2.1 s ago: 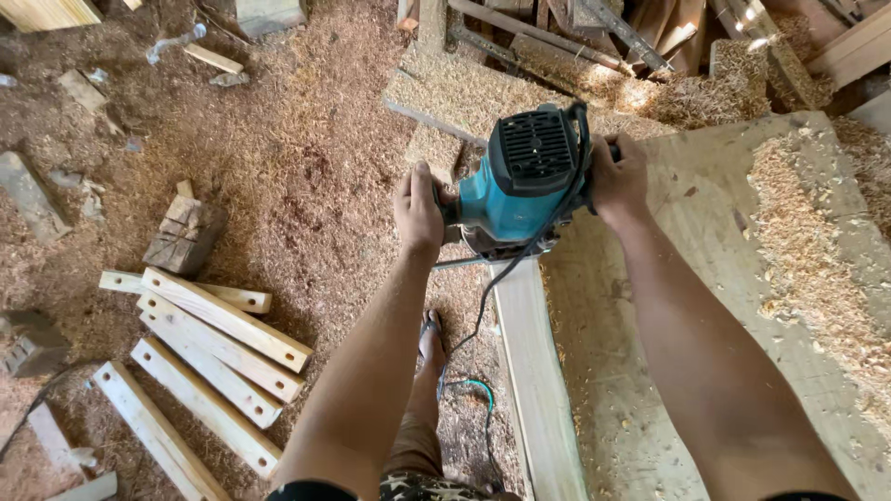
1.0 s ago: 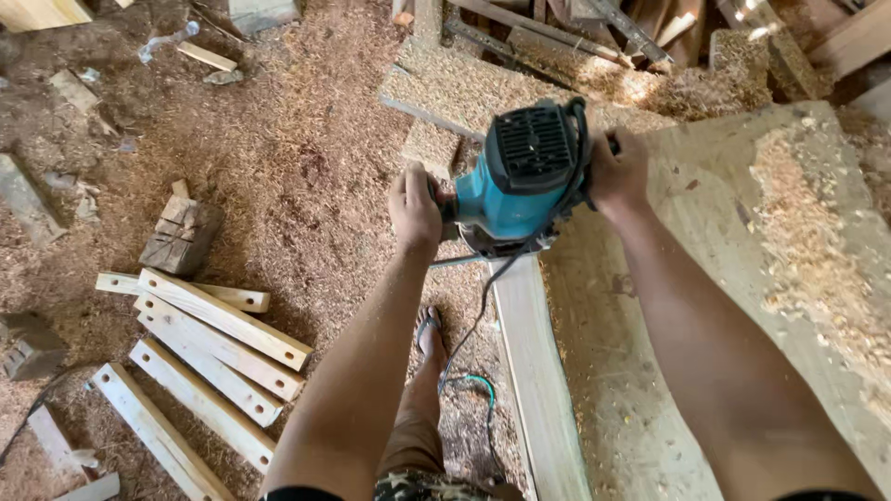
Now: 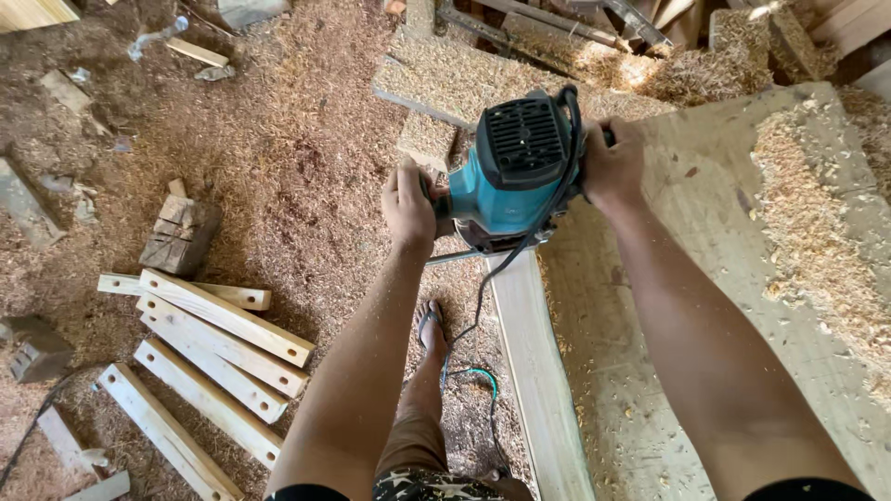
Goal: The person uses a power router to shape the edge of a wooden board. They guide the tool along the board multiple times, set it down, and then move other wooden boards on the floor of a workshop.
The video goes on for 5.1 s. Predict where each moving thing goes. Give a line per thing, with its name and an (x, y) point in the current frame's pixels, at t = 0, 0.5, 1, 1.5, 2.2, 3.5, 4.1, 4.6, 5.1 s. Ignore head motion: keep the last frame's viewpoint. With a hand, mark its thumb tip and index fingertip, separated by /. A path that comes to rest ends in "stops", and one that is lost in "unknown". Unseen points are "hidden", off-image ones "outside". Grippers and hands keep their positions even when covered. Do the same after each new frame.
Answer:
left hand: (406, 157)/(424, 184) (409, 157)/(425, 182) (404, 156)/(423, 180) (411, 164)/(425, 185) (413, 162)/(425, 180) (406, 160)/(425, 185) (407, 170)/(424, 188) (410, 171)/(425, 186) (401, 156)/(420, 159)

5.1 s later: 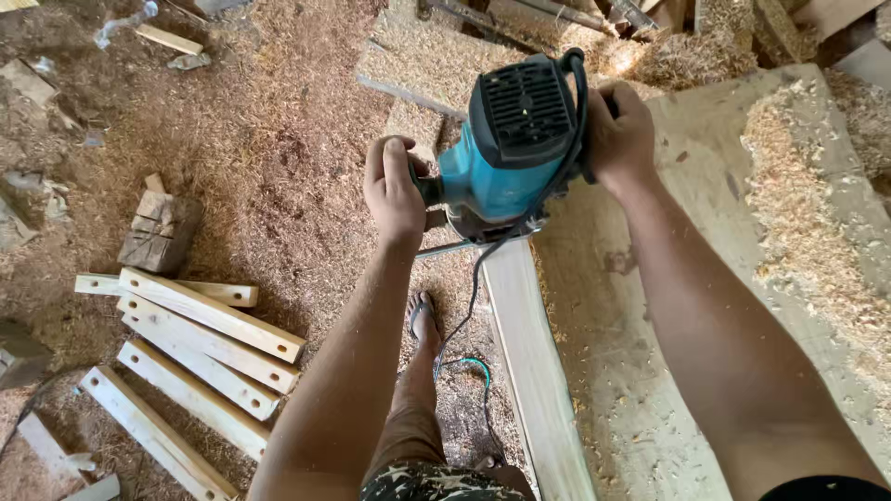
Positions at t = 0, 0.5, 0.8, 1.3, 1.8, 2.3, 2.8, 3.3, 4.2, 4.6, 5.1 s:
teal and black power router: (508, 154) (503, 167) (504, 165) (502, 166) (498, 170) (499, 174) (499, 176) (503, 171) (500, 177) stops
left hand: (391, 150)/(410, 153) (399, 162)/(412, 173) (400, 156)/(411, 168) (393, 159)/(410, 175) (392, 162)/(408, 181) (395, 166)/(410, 184) (393, 167)/(408, 184) (392, 163)/(411, 180) (389, 162)/(406, 181) (396, 165)/(413, 183) (393, 171)/(410, 187)
right hand: (590, 99)/(590, 121) (581, 121)/(583, 137) (584, 106)/(582, 128) (581, 111)/(579, 130) (577, 120)/(576, 137) (578, 121)/(575, 141) (577, 119)/(577, 136) (581, 119)/(578, 139) (584, 106)/(583, 124) (577, 128)/(579, 142) (567, 130)/(569, 148)

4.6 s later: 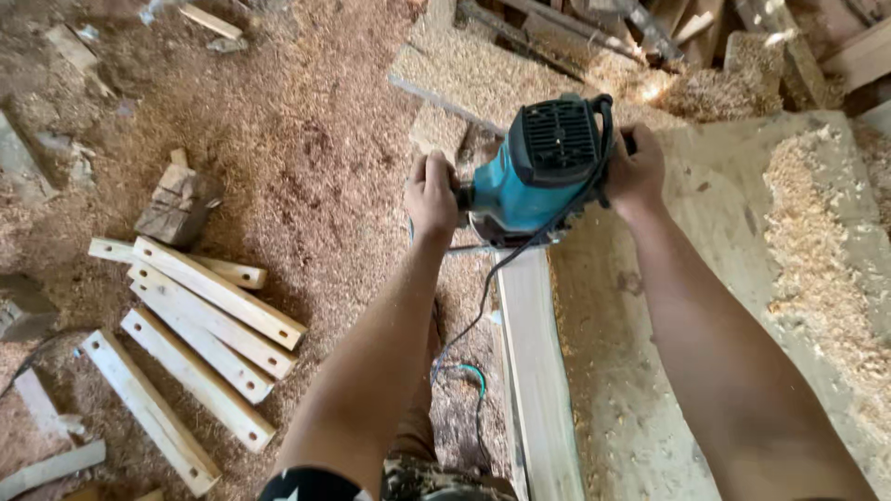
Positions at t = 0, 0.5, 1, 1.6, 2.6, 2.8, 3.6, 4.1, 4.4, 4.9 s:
right hand: (613, 136)/(613, 150) (603, 137)/(603, 155) (608, 131)/(606, 146) (615, 124)/(611, 143) (622, 118)/(616, 138) (619, 125)/(615, 143) (623, 131)/(616, 147) (620, 127)/(613, 146) (609, 124)/(607, 139) (607, 126)/(606, 139)

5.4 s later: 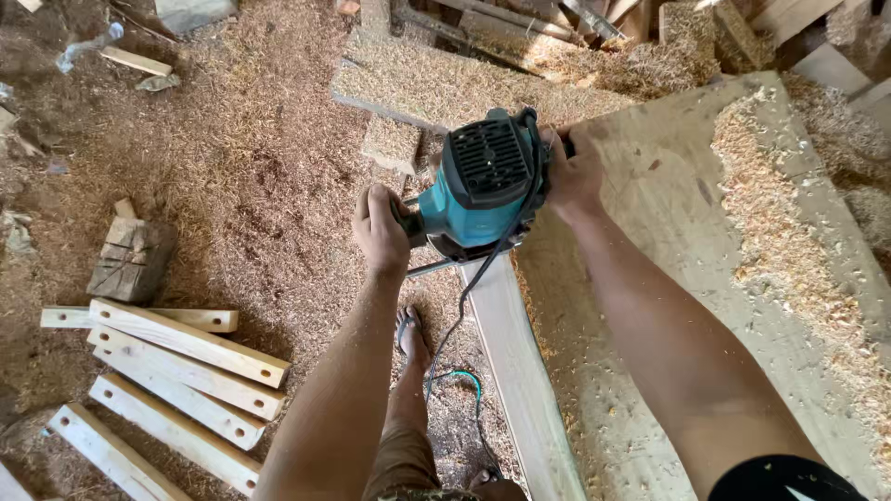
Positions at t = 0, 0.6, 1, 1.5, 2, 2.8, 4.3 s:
teal and black power router: (477, 189) (478, 187) (495, 174) (496, 175) (490, 183) (490, 173) (490, 182)
left hand: (376, 185)/(395, 204) (376, 186)/(396, 202) (375, 176)/(396, 191) (380, 176)/(398, 192) (373, 187)/(394, 200) (371, 176)/(392, 191) (369, 166)/(393, 179)
right hand: (551, 125)/(550, 140) (553, 137)/(554, 148) (574, 119)/(569, 135) (568, 125)/(566, 136) (574, 128)/(567, 133) (570, 111)/(568, 127) (559, 117)/(552, 129)

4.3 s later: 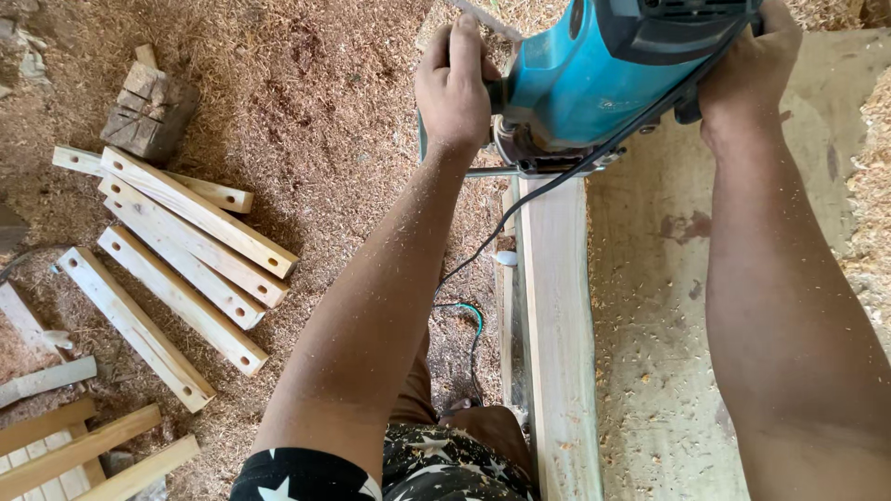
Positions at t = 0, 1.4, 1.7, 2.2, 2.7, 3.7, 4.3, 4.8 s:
teal and black power router: (606, 77) (616, 79) (619, 68) (625, 64) (622, 72) (632, 59) (613, 22) (599, 29)
left hand: (462, 24)/(482, 53) (491, 35)/(492, 66) (490, 24)/(495, 20) (495, 23)/(504, 37) (498, 22)/(509, 38) (507, 12)/(513, 31) outside outside
right hand: outside/(705, 17) (734, 30)/(718, 9) (728, 25)/(704, 7) (742, 33)/(711, 13) (730, 38)/(697, 20) (742, 28)/(714, 10) outside outside

